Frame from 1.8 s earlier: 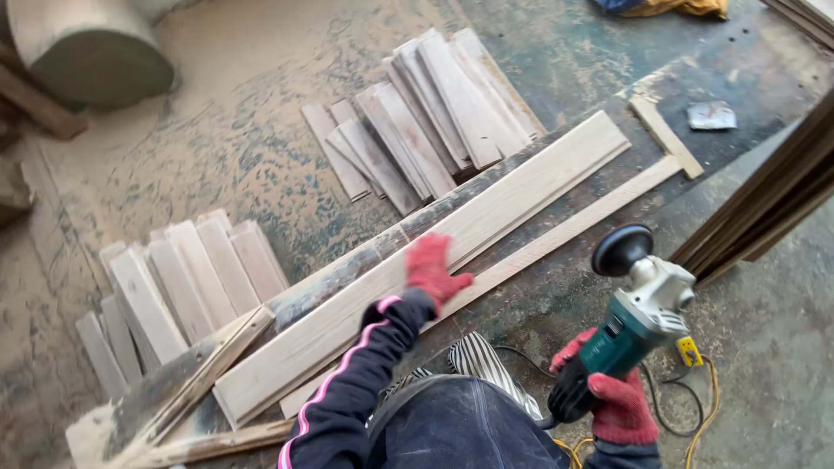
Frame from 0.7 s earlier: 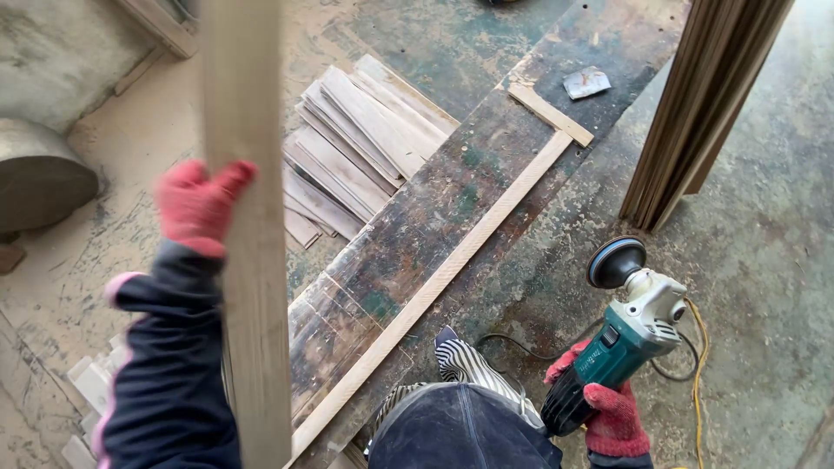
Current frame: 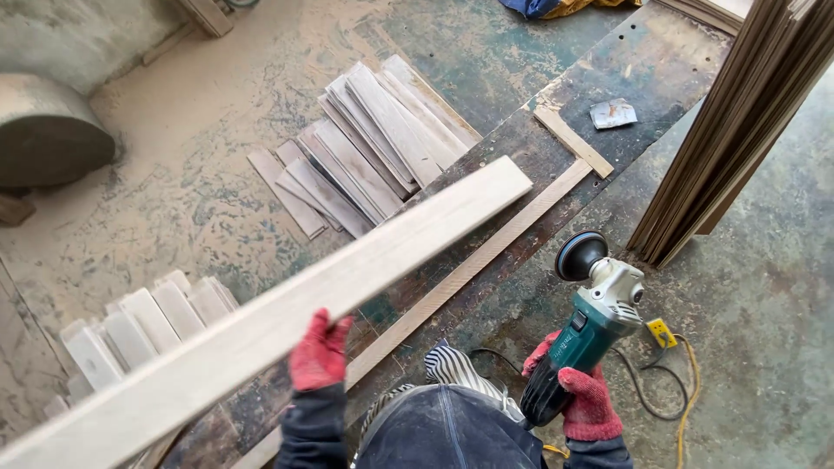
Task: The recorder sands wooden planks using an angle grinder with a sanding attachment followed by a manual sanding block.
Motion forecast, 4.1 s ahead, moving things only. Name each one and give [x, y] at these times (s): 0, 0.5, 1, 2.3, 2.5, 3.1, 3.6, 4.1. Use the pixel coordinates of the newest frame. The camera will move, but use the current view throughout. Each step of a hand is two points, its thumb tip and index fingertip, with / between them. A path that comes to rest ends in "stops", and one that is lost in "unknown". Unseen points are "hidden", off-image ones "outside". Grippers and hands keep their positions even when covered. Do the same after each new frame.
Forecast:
long pale wooden plank: [284, 320] [344, 311] [339, 306] [269, 393] stops
teal angle grinder with sanding pad: [586, 334] [578, 324] [587, 333] [372, 390] [341, 398] [290, 432] [332, 402] [323, 406]
left hand: [315, 319]/[317, 313] [357, 319]/[368, 313] [333, 324]/[302, 309] [242, 435]/[214, 434] [251, 452]/[246, 430] [278, 464]/[285, 424] [328, 426]/[331, 395] [322, 424]/[329, 397]

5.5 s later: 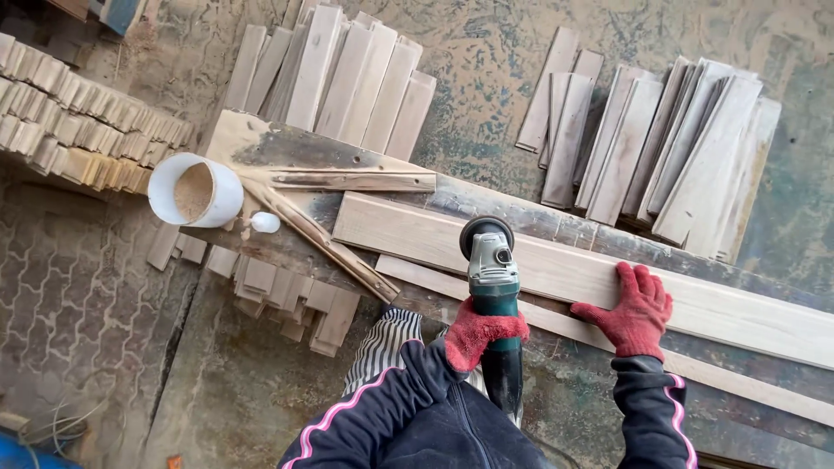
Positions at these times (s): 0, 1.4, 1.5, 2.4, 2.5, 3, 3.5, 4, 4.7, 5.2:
long pale wooden plank: [593, 283] [607, 291] [607, 291] [588, 293] [578, 288] stops
teal angle grinder with sanding pad: [495, 302] [508, 301] [510, 299] [568, 341] [567, 337] [548, 309] [500, 308] [491, 299] [448, 271] [404, 255]
left hand: [517, 330]/[517, 310] [545, 320]/[529, 301] [541, 321]/[532, 305] [600, 367]/[591, 352] [602, 362]/[592, 347] [575, 334]/[565, 315] [514, 328]/[510, 307] [506, 316]/[503, 299] [462, 288]/[462, 272] [416, 271]/[418, 258]
right hand: [569, 312]/[620, 267] [571, 292]/[620, 267] [597, 296]/[643, 285] [798, 327]/[828, 342] [790, 319]/[825, 330] [562, 387]/[563, 349] [471, 368]/[495, 348] [468, 362]/[490, 339] [428, 335]/[447, 319] [393, 319]/[411, 304]

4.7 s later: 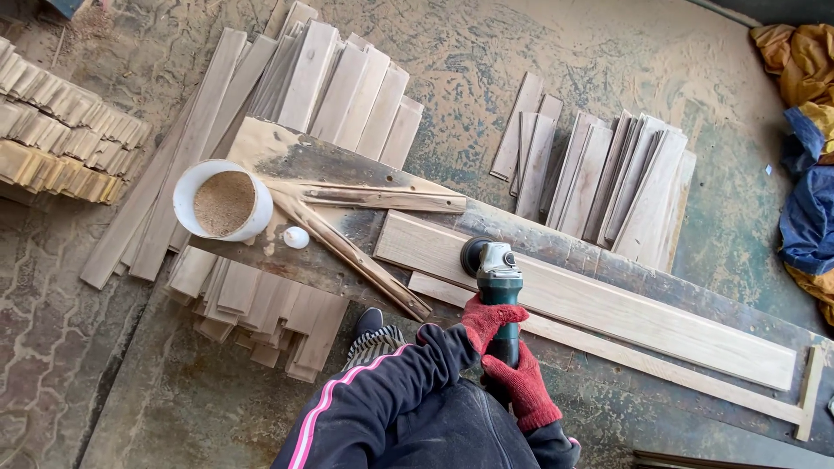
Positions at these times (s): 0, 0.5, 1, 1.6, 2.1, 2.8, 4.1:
teal angle grinder with sanding pad: [498, 300] [456, 285] [426, 281] [447, 289] [538, 314] [448, 291] [410, 307]
left hand: [520, 316]/[509, 300] [475, 301]/[467, 288] [445, 293]/[438, 282] [469, 302]/[461, 289] [556, 330]/[544, 314] [467, 304]/[461, 292] [432, 315]/[427, 304]
right hand: [488, 362]/[495, 345] [452, 349]/[460, 332] [425, 343]/[435, 328] [447, 352]/[455, 334] [514, 364]/[519, 358] [446, 352]/[456, 337] [420, 372]/[427, 351]

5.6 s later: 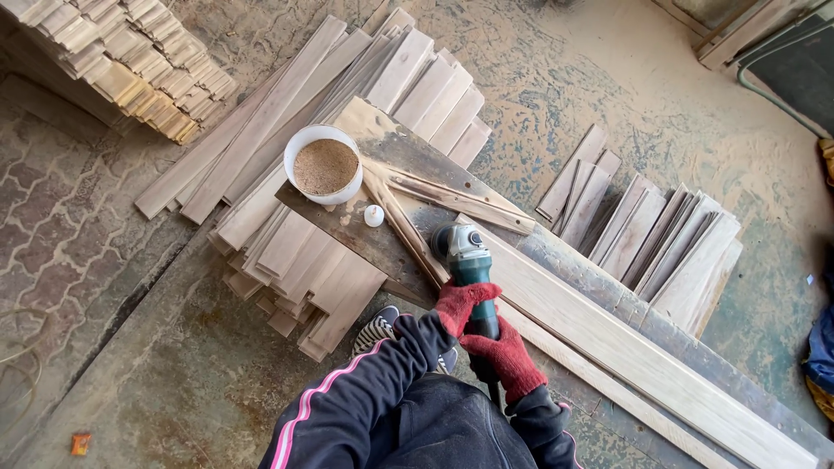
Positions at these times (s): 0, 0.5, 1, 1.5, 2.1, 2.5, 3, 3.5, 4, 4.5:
teal angle grinder with sanding pad: [472, 278] [477, 274] [535, 297] [568, 323] [475, 269] [506, 281] [588, 344] [511, 285] [512, 296] [484, 286]
left hand: [505, 283]/[489, 287] [500, 282]/[485, 275] [552, 314]/[543, 301] [583, 340]/[569, 329] [492, 274]/[479, 269] [526, 294]/[512, 283] [601, 363]/[585, 350] [530, 303]/[521, 294] [532, 314]/[522, 303] [503, 305]/[496, 299]
right hand: [459, 338]/[473, 331] [460, 333]/[475, 325] [511, 345]/[514, 340] [542, 351]/[534, 353] [455, 310]/[468, 316] [485, 320]/[496, 327] [561, 370]/[552, 369] [500, 333]/[498, 328] [500, 346]/[500, 339] [477, 339]/[478, 326]

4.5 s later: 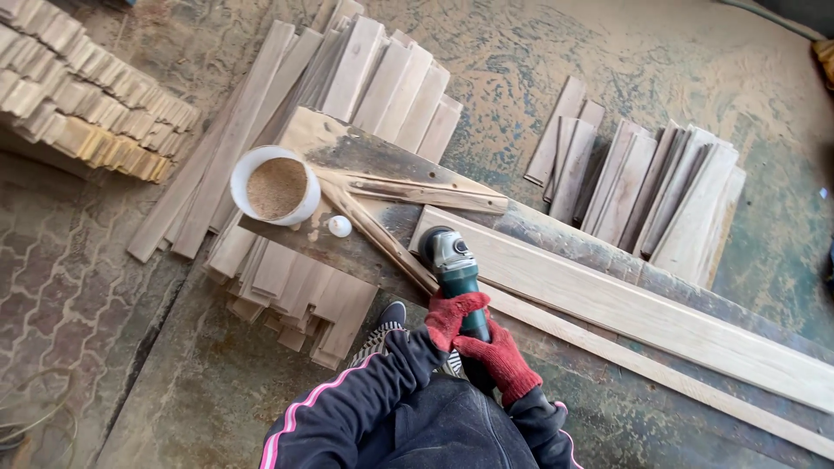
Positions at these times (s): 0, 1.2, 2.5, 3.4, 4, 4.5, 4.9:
teal angle grinder with sanding pad: [460, 287] [504, 300] [436, 291] [536, 325] [442, 297] [504, 312] [548, 343]
left hand: [482, 303]/[476, 296] [524, 314]/[512, 301] [458, 301]/[452, 295] [558, 345]/[544, 330] [464, 307]/[457, 301] [525, 332]/[515, 321] [568, 367]/[553, 347]
right hand: [461, 344]/[464, 327] [491, 349]/[498, 343] [450, 334]/[451, 329] [531, 372]/[526, 371] [450, 339]/[451, 332] [502, 360]/[501, 357] [536, 388]/[531, 387]

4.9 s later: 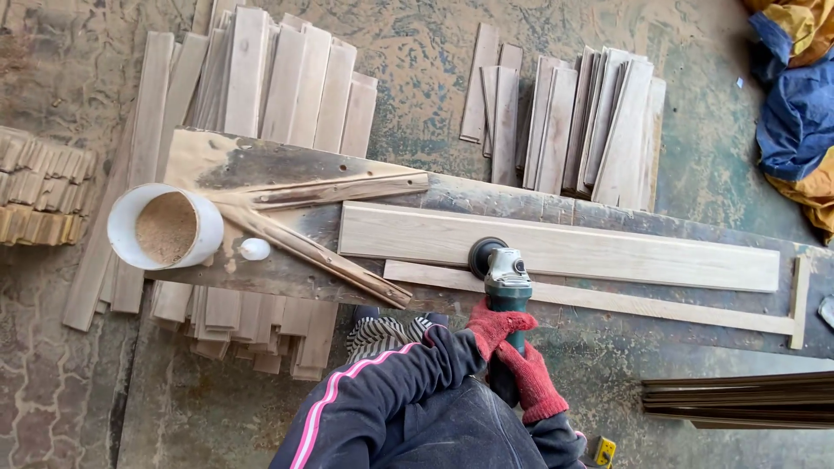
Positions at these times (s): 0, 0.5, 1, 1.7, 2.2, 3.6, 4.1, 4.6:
teal angle grinder with sanding pad: [507, 304] [399, 266] [471, 266] [399, 254] [444, 256] [453, 278] [458, 300] [408, 279]
left hand: [527, 323]/[512, 306] [426, 271]/[419, 269] [491, 278]/[479, 271] [421, 260]/[413, 252] [468, 264]/[455, 256] [474, 286]/[463, 276] [470, 299]/[470, 308] [424, 278]/[423, 282]
right hand: [504, 349]/[501, 349] [407, 315]/[414, 307] [471, 311]/[470, 312] [409, 298]/[412, 295] [434, 304]/[447, 308] [437, 328]/[451, 331] [442, 347]/[453, 348] [410, 326]/[421, 319]

